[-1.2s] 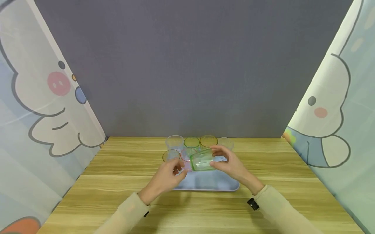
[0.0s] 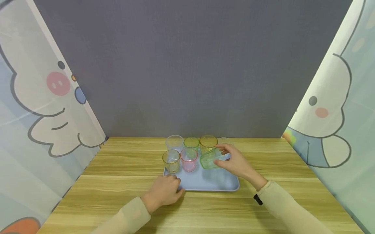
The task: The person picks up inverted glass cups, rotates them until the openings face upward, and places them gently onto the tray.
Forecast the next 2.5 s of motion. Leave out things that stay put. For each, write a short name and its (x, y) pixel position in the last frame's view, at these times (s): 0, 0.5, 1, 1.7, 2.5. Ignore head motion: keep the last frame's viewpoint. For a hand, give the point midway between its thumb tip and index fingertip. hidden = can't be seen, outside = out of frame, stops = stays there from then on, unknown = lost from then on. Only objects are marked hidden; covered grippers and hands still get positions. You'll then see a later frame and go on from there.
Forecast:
right hand: (216, 156) (214, 156) (211, 155) (208, 159) unknown

